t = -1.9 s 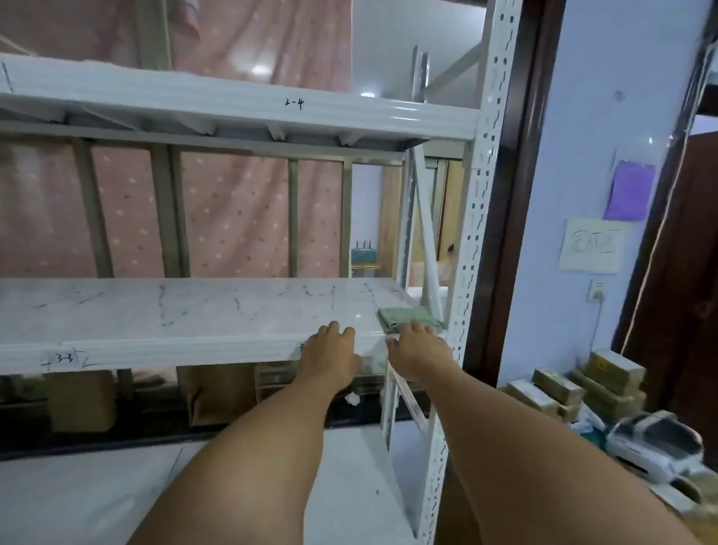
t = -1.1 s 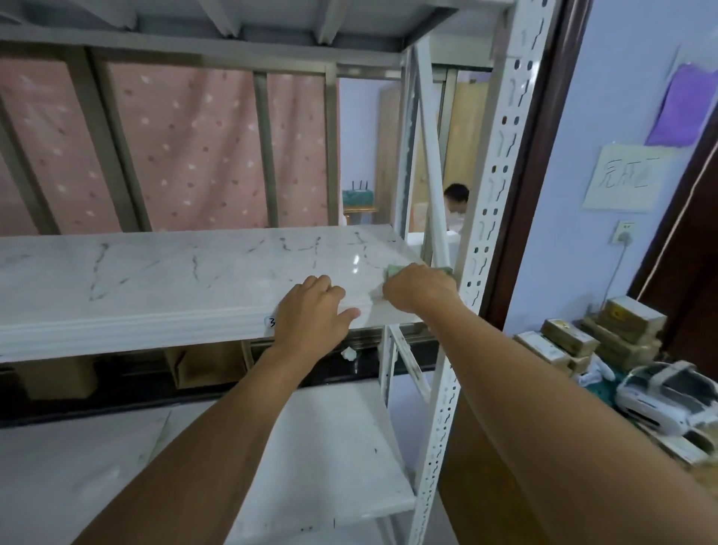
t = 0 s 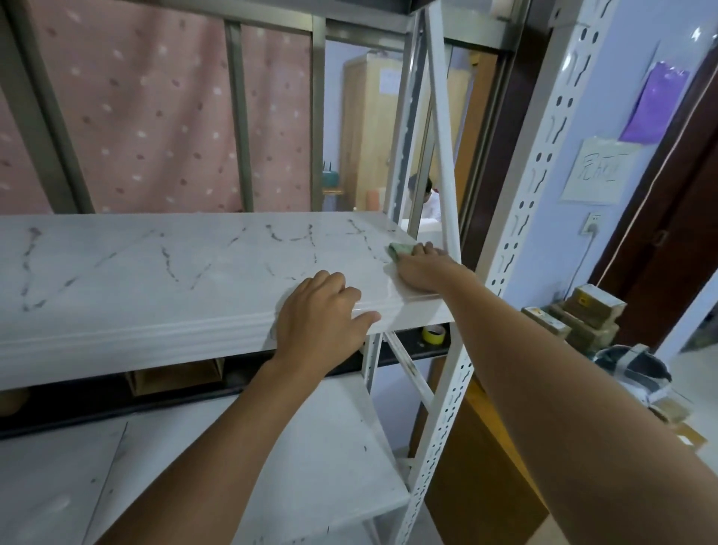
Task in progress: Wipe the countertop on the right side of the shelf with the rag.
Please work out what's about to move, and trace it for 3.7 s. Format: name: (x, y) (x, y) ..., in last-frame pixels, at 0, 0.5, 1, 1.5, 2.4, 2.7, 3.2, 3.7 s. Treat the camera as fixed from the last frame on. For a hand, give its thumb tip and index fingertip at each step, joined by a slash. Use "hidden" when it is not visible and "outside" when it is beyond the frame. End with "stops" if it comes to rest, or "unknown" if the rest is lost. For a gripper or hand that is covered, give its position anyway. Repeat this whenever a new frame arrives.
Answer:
green cleaning rag: (406, 253) (375, 264) (405, 272) (419, 265) (380, 227) (374, 232) (358, 263) (402, 256)
left hand: (370, 315)/(349, 307) (371, 317)/(351, 302) (368, 315)/(350, 300) (316, 310)/(303, 306) (326, 304)/(306, 312) stops
right hand: (393, 243)/(408, 242) (375, 271)/(373, 251) (405, 273)/(419, 265) (410, 261)/(418, 268) (375, 221)/(383, 219) (366, 230)/(365, 222) (355, 280)/(338, 258) (390, 267)/(396, 262)

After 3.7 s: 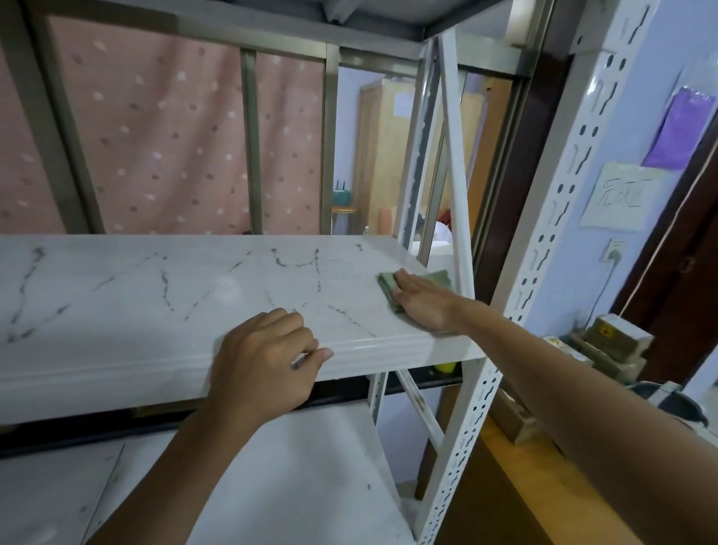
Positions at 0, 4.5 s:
green cleaning rag: (411, 287) (292, 262)
left hand: (325, 341)/(304, 354) (254, 345)/(233, 341)
right hand: (398, 297)/(405, 292) (291, 269)/(280, 259)

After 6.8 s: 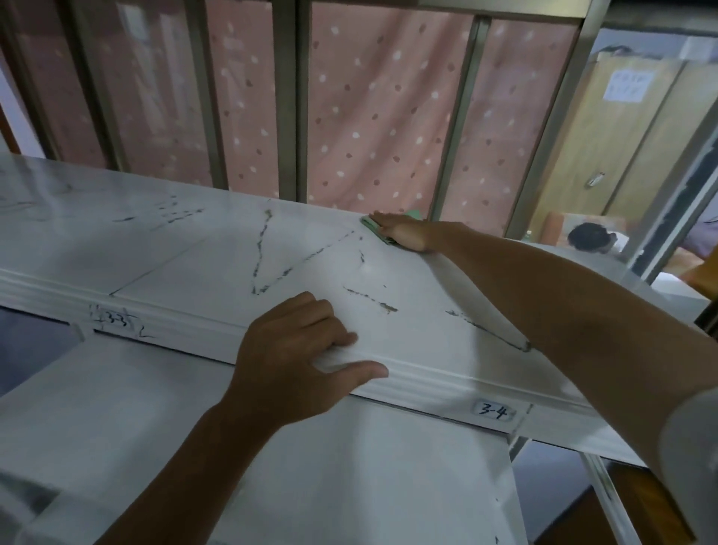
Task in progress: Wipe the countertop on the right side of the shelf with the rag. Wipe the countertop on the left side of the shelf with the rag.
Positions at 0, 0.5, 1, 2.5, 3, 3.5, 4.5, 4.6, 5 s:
green cleaning rag: (388, 227) (376, 234) (363, 243) hidden hidden (245, 269) (264, 268) (265, 268) (250, 247)

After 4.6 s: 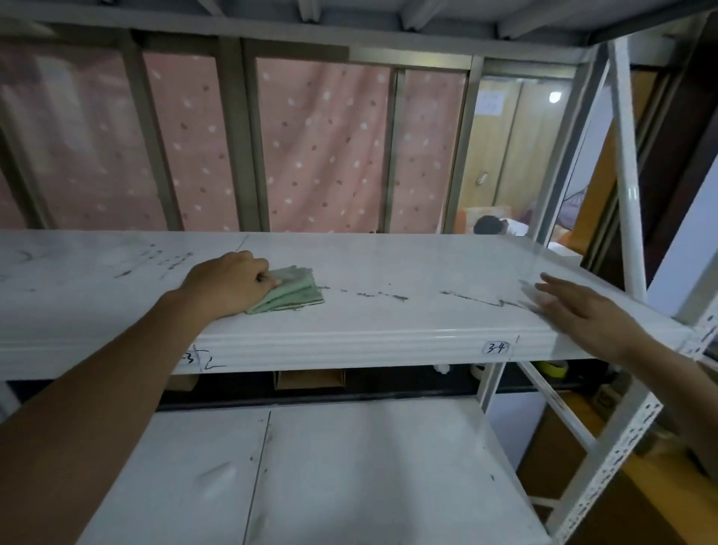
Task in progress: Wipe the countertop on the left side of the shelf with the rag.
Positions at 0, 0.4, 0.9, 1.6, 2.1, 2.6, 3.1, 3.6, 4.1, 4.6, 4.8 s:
green cleaning rag: (288, 290) (260, 277) (242, 298) (275, 295) (341, 284) (410, 283) (481, 284) (543, 301) (574, 333) stops
left hand: (274, 275)/(255, 290) (236, 278)/(234, 257) (249, 285)/(237, 289) (334, 269)/(297, 275) (392, 263)/(365, 263) (456, 263)/(427, 262) (531, 268)/(499, 266) (588, 295)/(560, 286) (596, 333)/(601, 317) (560, 355)/(603, 322) (545, 349)/(603, 330)
right hand: (543, 294)/(533, 284) (545, 296)/(528, 283) (549, 295)/(530, 278) (561, 288)/(541, 278) (601, 309)/(583, 296) (607, 308)/(583, 304) (628, 313)/(612, 299) (642, 306)/(611, 301) stops

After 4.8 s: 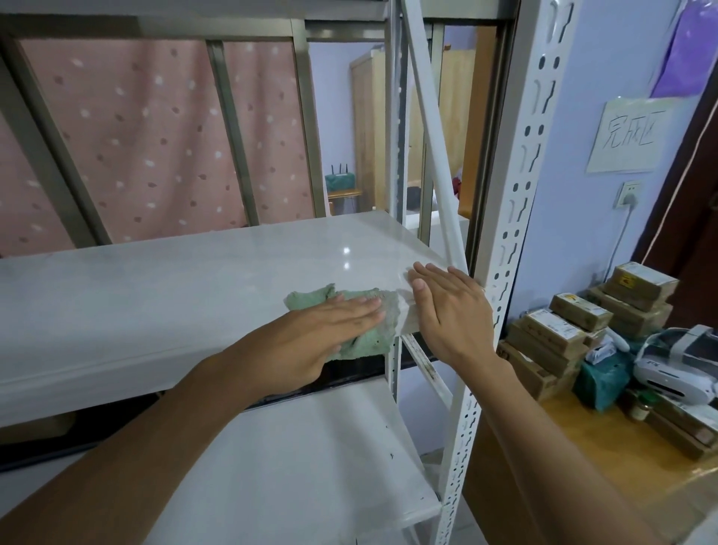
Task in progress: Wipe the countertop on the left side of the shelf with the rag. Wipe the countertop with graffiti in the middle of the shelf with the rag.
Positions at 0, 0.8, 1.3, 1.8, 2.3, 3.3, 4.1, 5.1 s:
green cleaning rag: (353, 319) (420, 356) (463, 335) (325, 344) outside outside outside outside
left hand: (333, 338)/(381, 309) (398, 336)/(409, 330) (437, 337)/(439, 318) (295, 335)/(286, 325) outside outside outside outside
right hand: (424, 278)/(411, 272) (447, 314)/(441, 327) (460, 329)/(474, 325) (312, 332)/(312, 335) outside outside outside outside

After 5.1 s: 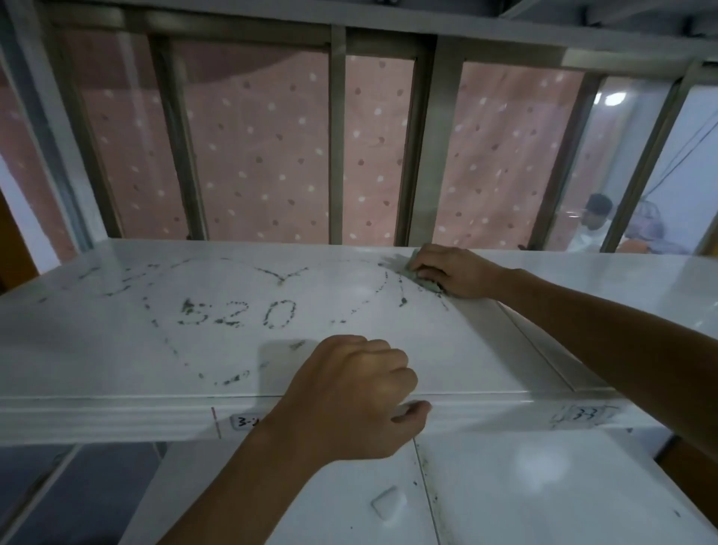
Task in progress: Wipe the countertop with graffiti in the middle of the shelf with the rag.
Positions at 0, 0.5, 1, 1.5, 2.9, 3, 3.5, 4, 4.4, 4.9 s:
green cleaning rag: (426, 280) (419, 329) (463, 323) (428, 272) (376, 325) (380, 323) (406, 280) (337, 256) (305, 275) (281, 322)
left hand: (418, 391)/(375, 400) (416, 394)/(371, 403) (408, 391)/(367, 403) (403, 385)/(366, 404) (388, 395)/(375, 403) (385, 400)/(379, 400) (334, 388)/(311, 401) (323, 385)/(300, 398) (320, 384)/(299, 399) (315, 386)/(292, 413)
right hand: (425, 271)/(417, 273) (421, 329)/(410, 327) (460, 308)/(455, 307) (432, 263)/(434, 260) (378, 325)/(383, 309) (380, 321)/(386, 309) (408, 262)/(411, 264) (349, 253)/(337, 245) (320, 276)/(303, 266) (289, 323)/(284, 318)

